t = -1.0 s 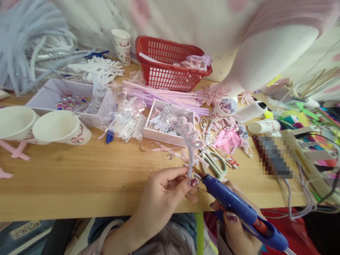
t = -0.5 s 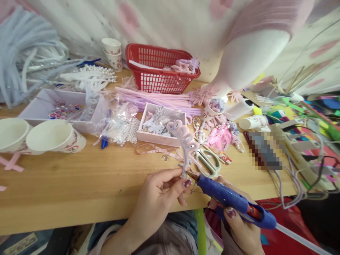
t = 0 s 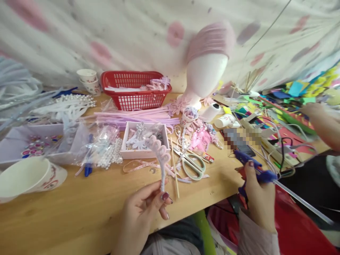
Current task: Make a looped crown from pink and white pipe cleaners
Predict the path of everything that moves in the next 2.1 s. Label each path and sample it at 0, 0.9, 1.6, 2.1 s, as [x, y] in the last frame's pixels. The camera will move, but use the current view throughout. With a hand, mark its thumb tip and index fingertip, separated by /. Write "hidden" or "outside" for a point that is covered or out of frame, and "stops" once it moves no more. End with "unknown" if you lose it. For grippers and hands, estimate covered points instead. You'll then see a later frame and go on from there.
pink and white looped pipe cleaner crown: [161, 156] [167, 159] [161, 166] [159, 167]
blue hot glue gun: [254, 170] [233, 169] stops
left hand: [167, 187]/[168, 181] [174, 197]/[174, 188] [176, 224]/[179, 210] [171, 216]/[177, 209]

